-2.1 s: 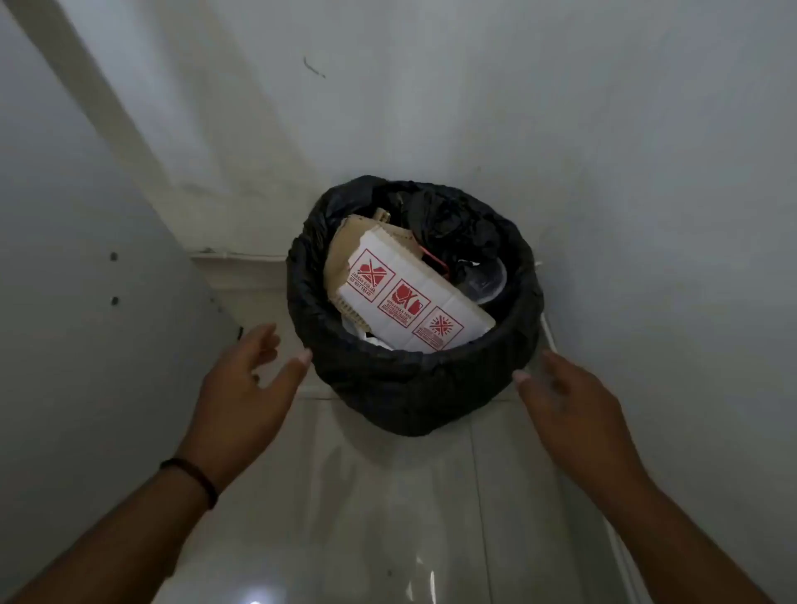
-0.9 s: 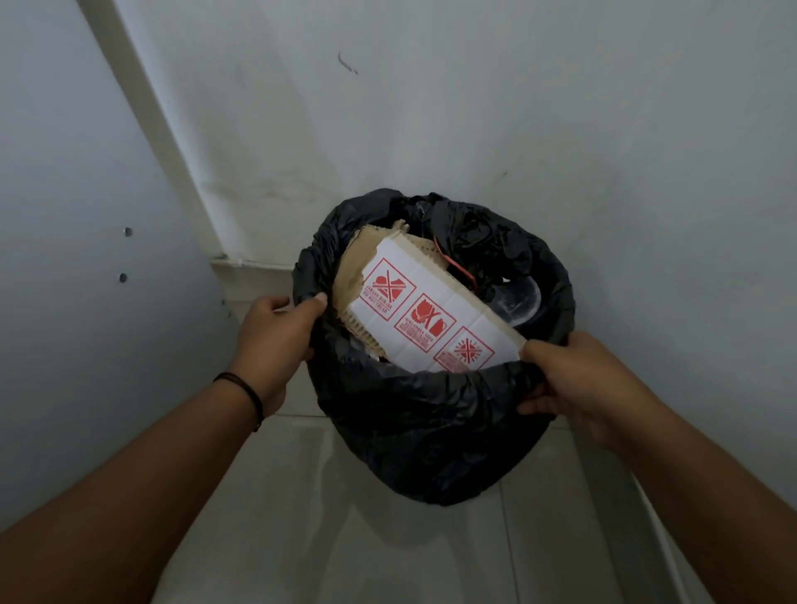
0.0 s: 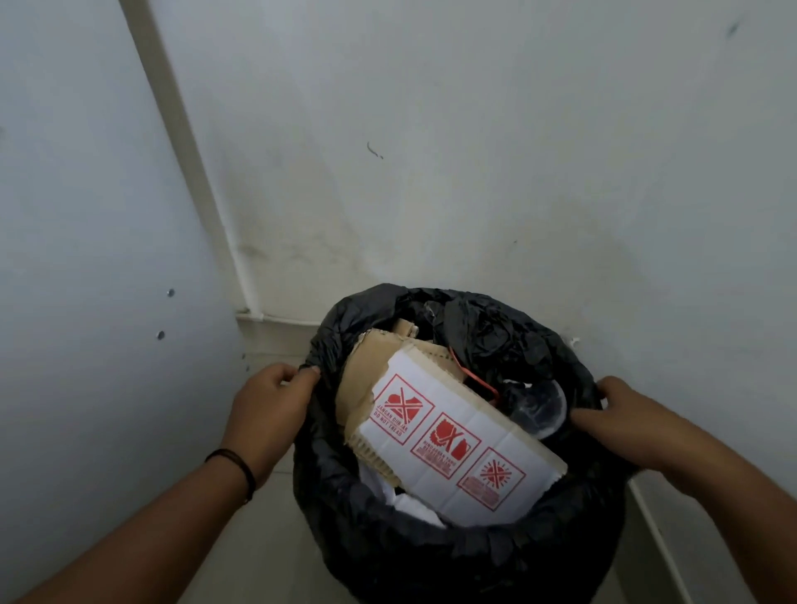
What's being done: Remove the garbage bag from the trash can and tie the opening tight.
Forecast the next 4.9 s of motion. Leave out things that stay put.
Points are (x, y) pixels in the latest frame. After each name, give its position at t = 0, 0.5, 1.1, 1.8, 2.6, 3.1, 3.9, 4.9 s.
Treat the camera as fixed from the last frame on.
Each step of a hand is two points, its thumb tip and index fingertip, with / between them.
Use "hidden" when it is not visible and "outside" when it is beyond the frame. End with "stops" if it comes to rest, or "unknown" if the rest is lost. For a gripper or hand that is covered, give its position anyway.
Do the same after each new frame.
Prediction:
black garbage bag with red drawstrings: (457, 448) (455, 448) (460, 462) (464, 436) (463, 423) (460, 417) (465, 425) (460, 469)
left hand: (315, 364)/(313, 390) (322, 355)/(330, 348) (322, 346)/(333, 345) (349, 356)/(362, 348) (351, 321)/(346, 314) (334, 304)/(345, 303) (338, 317)/(330, 331) (324, 373)/(318, 331)
right hand: (560, 412)/(579, 403) (570, 380)/(562, 354) (573, 370)/(566, 362) (561, 360)/(567, 339) (563, 330)/(551, 324) (585, 324)/(575, 317) (297, 502)/(326, 457) (352, 449)/(371, 470)

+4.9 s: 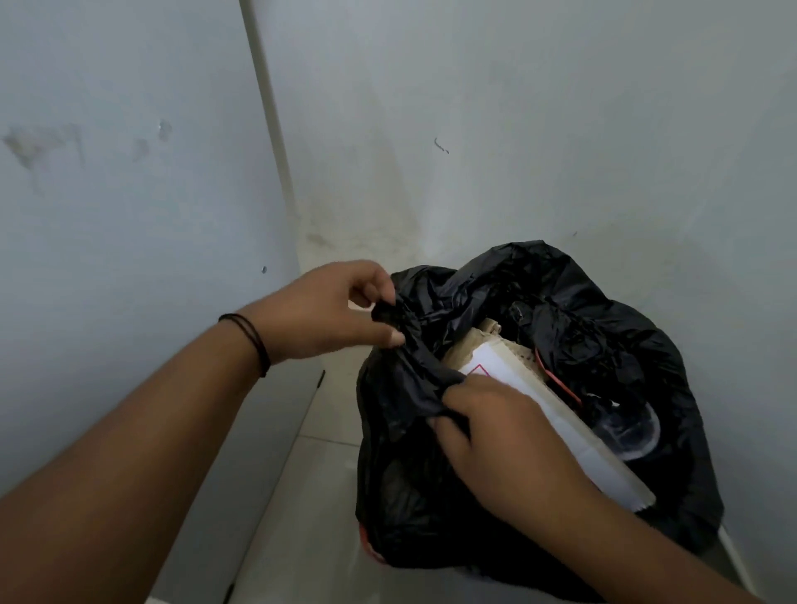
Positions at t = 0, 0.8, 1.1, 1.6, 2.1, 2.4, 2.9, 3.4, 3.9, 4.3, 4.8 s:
black garbage bag with red drawstrings: (529, 423) (522, 432) (522, 418) (523, 420) (514, 420) (515, 402) (483, 413) (505, 395) (523, 402) (522, 403) (520, 417)
left hand: (408, 335)/(401, 301) (486, 418)/(495, 381) (458, 356)/(476, 357) (468, 370)/(490, 371) (400, 337)/(388, 349) (419, 281)/(409, 323) (404, 318)/(405, 324) (423, 301)/(414, 290) (440, 273)/(423, 309) (404, 309)/(402, 308) (411, 314)/(413, 321)
right hand: (430, 402)/(446, 423) (493, 408)/(521, 433) (523, 510)/(587, 492) (551, 485)/(591, 469) (571, 413)/(559, 400) (518, 387)/(526, 381) (449, 274)/(460, 286) (476, 262)/(483, 263) (560, 292)/(542, 279) (551, 238)/(566, 258) (626, 296)/(613, 294)

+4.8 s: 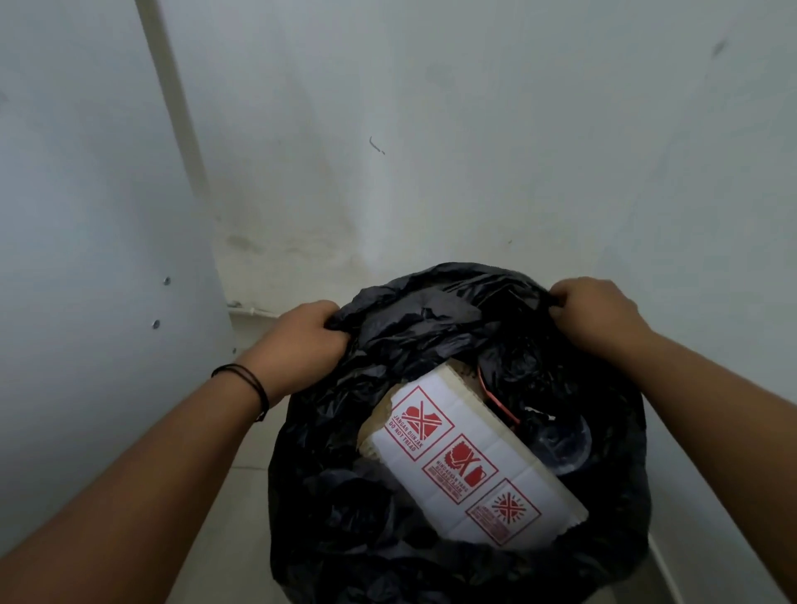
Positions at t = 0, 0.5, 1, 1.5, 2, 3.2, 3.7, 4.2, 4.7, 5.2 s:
black garbage bag with red drawstrings: (461, 436) (461, 438) (465, 455) (495, 468) (518, 451) (513, 416) (518, 415) (503, 379) (483, 385) (483, 352)
left hand: (344, 331)/(346, 338) (344, 309)/(339, 313) (317, 285)/(321, 287) (552, 554)/(482, 448) (491, 367)/(482, 371) (534, 406)/(536, 401) (538, 388)/(519, 386) (528, 390)/(545, 362) (319, 341)/(303, 337) (279, 199)/(275, 229)
right hand: (558, 307)/(546, 304) (592, 343)/(591, 352) outside/(517, 579) (563, 449)/(536, 445) (532, 536)/(546, 498) (688, 427)/(669, 450) (667, 340)/(662, 355) (649, 252)/(640, 253) (601, 245)/(586, 230) (629, 180)/(636, 214)

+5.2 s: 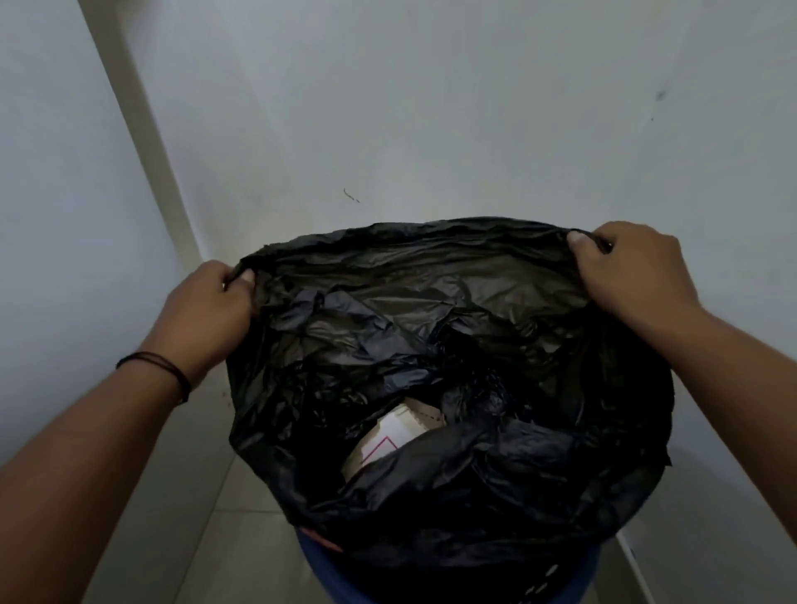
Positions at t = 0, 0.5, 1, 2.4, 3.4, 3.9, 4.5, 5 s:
black garbage bag with red drawstrings: (448, 399) (441, 414) (445, 364) (439, 309) (414, 369) (381, 326) (376, 322) (465, 284)
left hand: (251, 263)/(249, 290) (266, 313)/(268, 328) (249, 261)/(266, 247) outside (255, 131)/(279, 105) (182, 13)/outside (124, 24)/outside outside
right hand: (576, 229)/(588, 259) (599, 372)/(606, 375) (665, 226)/(642, 208) (673, 148)/(714, 154) (527, 346)/(512, 263) (613, 367)/(568, 354) (736, 137)/(698, 163) outside

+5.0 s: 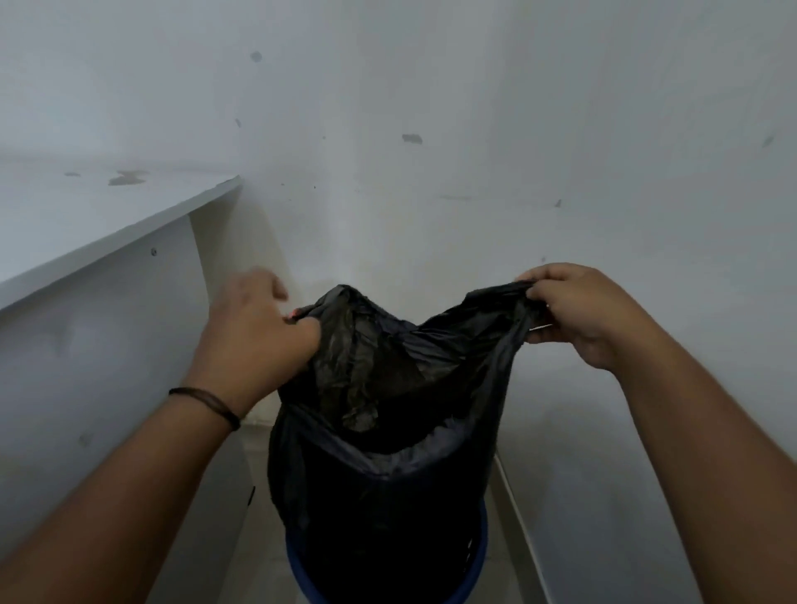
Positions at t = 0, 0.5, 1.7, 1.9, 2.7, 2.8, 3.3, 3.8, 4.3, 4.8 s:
black garbage bag with red drawstrings: (392, 448) (415, 422) (415, 405) (421, 410) (395, 405) (394, 411) (385, 429) (403, 442) (390, 440) (388, 434)
left hand: (304, 315)/(289, 302) (467, 269)/(477, 272) (415, 232)/(426, 238) (464, 237)/(476, 234) (470, 262)/(462, 261) (456, 267)/(459, 270) (431, 278)/(447, 296) (468, 278)/(464, 320) (443, 334)/(437, 306) (297, 328)/(308, 341)
right hand: (532, 299)/(511, 295) (468, 325)/(490, 298) (557, 325)/(552, 330) (441, 276)/(470, 263) (464, 145)/(457, 175) (481, 112)/(472, 145) (550, 118)/(540, 192) (475, 235)/(442, 260) (506, 203)/(471, 241) (508, 215)/(483, 249)

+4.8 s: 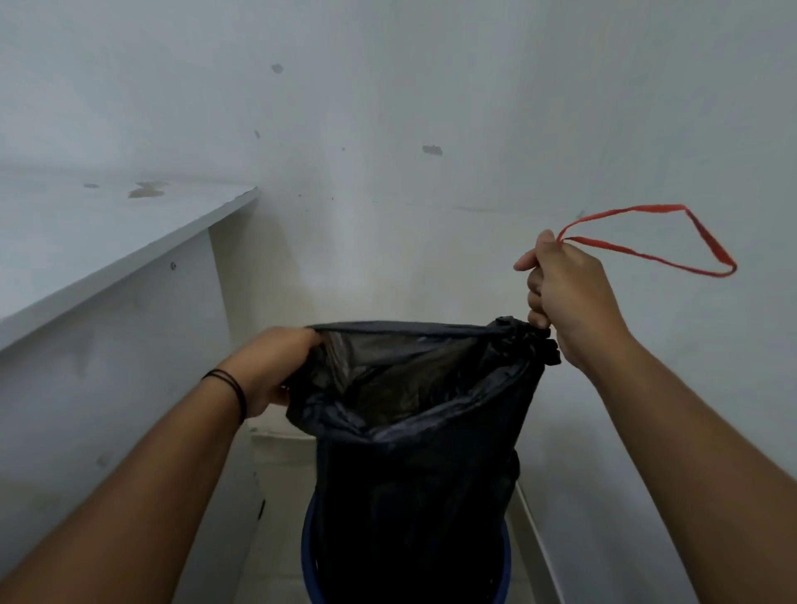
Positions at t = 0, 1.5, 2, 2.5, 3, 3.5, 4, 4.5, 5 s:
black garbage bag with red drawstrings: (417, 461) (426, 447) (413, 431) (408, 425) (408, 417) (403, 430) (408, 452) (409, 467) (403, 461)
left hand: (321, 345)/(332, 359) (374, 206)/(363, 218) (456, 156)/(423, 149) (408, 197)/(422, 221) (409, 139)/(432, 147) (407, 207)/(432, 210) (430, 255)/(445, 247) (439, 292)/(452, 287) (439, 264)/(450, 272)
right hand: (544, 232)/(517, 267) (512, 229)/(494, 243) (429, 212)/(434, 236) (467, 204)/(448, 234) (480, 176)/(451, 210) (460, 227)/(437, 231) (445, 291)/(429, 267) (444, 274)/(436, 282) (438, 264)/(422, 288)

